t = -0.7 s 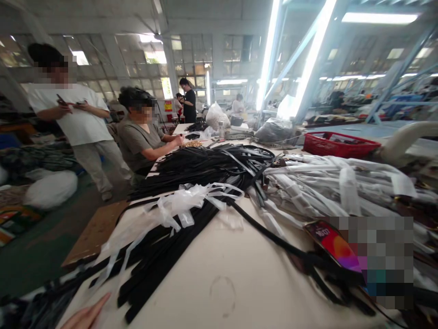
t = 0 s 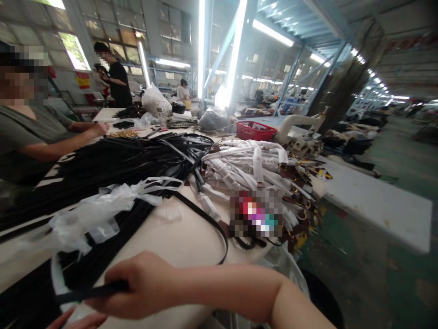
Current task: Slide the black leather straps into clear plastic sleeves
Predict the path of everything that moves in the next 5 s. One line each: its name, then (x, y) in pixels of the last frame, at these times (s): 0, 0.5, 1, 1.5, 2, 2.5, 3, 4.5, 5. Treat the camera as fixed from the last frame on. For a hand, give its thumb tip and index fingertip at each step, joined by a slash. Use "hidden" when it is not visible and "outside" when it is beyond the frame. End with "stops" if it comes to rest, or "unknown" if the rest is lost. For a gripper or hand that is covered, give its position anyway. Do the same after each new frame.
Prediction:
black leather strap: (223, 239) (208, 230) (187, 234) (205, 239) (211, 237) (205, 237) (209, 237) (222, 248) (207, 251)
clear plastic sleeve: hidden (44, 286) (128, 275) outside outside outside outside outside outside
right hand: (88, 318)/(117, 304) (116, 279)/(130, 280) (159, 227)/(166, 237) (119, 282)/(130, 281) (123, 291)/(133, 290) (128, 252)/(146, 267) (129, 276)/(134, 284) (124, 325)/(135, 316) (144, 302)/(143, 305)

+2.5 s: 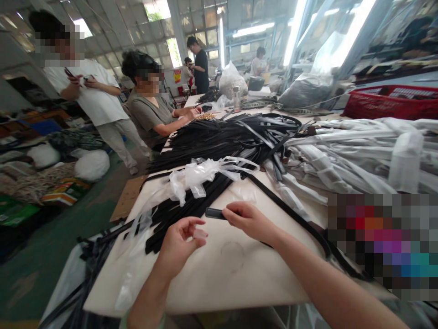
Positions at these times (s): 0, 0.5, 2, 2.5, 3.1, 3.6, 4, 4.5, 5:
black leather strap: (313, 231) (311, 233) (313, 249) (294, 243) (264, 249) (234, 266) (186, 275) (167, 294) (167, 285)
clear plastic sleeve: (130, 279) (127, 280) (141, 226) (115, 253) (78, 318) outside outside (157, 299) (153, 292)
left hand: (206, 239)/(204, 224) (202, 234)/(199, 221) (198, 259)/(209, 238) (203, 257)/(211, 227) (177, 275)/(173, 282) (157, 306)/(163, 303) (180, 311)/(172, 270) (150, 299)/(155, 298) (148, 293)/(149, 299)
right hand: (222, 210)/(232, 227) (219, 227)/(222, 234) (215, 258)/(220, 256) (227, 251)/(225, 252) (214, 277)/(202, 274) (187, 308)/(182, 306) (209, 274)/(198, 269) (184, 305)/(182, 300) (203, 299)/(172, 282)

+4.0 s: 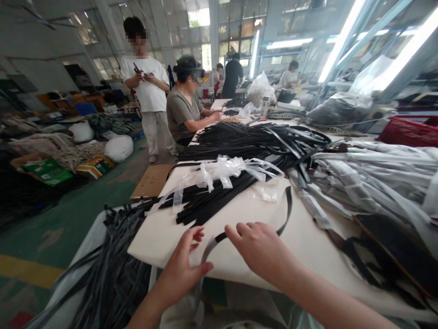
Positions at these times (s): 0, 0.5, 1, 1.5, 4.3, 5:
black leather strap: (220, 239) (202, 249) (204, 241) (208, 246) hidden hidden
clear plastic sleeve: (198, 292) (190, 253) (189, 247) (194, 247) hidden hidden
left hand: (213, 263)/(206, 234) (186, 251)/(189, 253) (186, 246)/(185, 251) (200, 240)/(197, 249) (133, 217)/(133, 212) (211, 204)/(209, 195)
right hand: (240, 242)/(230, 236) (221, 256)/(220, 252) (237, 255)/(216, 235) (232, 256)/(232, 256) (229, 231)/(219, 222) unknown

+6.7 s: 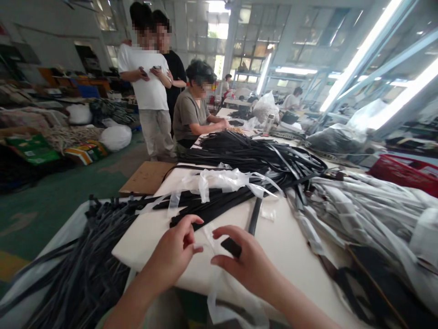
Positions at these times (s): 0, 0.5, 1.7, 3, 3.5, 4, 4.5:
black leather strap: (255, 217) (256, 215) (279, 232) (261, 229) (225, 255) (216, 264) (219, 265)
clear plastic sleeve: (218, 288) (223, 275) (124, 301) (137, 277) (121, 267) (140, 274) (144, 283)
left hand: (197, 246)/(202, 224) (217, 237)/(204, 216) (213, 261)/(224, 240) (216, 264)/(226, 240) (197, 261)/(195, 272) (203, 266)/(200, 272) (210, 269)/(207, 272)
right hand: (214, 257)/(216, 239) (218, 246)/(224, 255) (230, 274)/(229, 264) (228, 268)/(231, 275) (231, 257)/(238, 260) (228, 270)/(231, 271) (232, 273)/(233, 274)

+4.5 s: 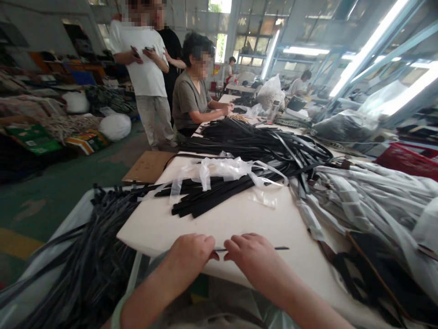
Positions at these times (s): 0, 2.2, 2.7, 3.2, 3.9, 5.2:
clear plastic sleeve: hidden (259, 213) (249, 222) (178, 255) (197, 245) (122, 271)
black leather strap: hidden hidden hidden (224, 197) (224, 197) (236, 226)
left hand: (211, 253)/(208, 255) (223, 253)/(238, 232) unknown
right hand: (232, 256)/(233, 257) (248, 265)/(240, 244) (211, 310)/(197, 299) (212, 220)/(209, 226) (203, 236)/(204, 244) (226, 281)/(212, 271)

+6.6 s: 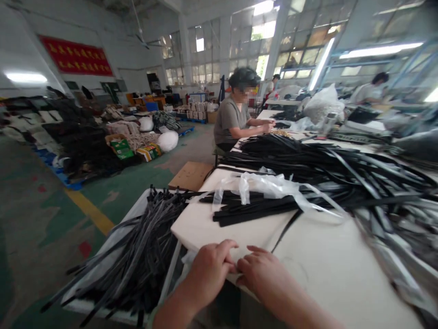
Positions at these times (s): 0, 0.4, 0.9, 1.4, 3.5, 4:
clear plastic sleeve: (186, 262) (175, 251) (179, 250) (182, 248) (172, 267) (187, 268)
black leather strap: (284, 233) (305, 236) (318, 240) (318, 238) (248, 268) (253, 262)
left hand: (222, 264)/(234, 247) (217, 257)/(226, 241) (217, 252)/(222, 238) (219, 253)/(226, 240) (226, 260)/(238, 247) (231, 264)/(244, 253)
right hand: (249, 273)/(251, 272) (255, 268)/(263, 270) (273, 258)/(283, 270) (272, 257)/(284, 271) unknown

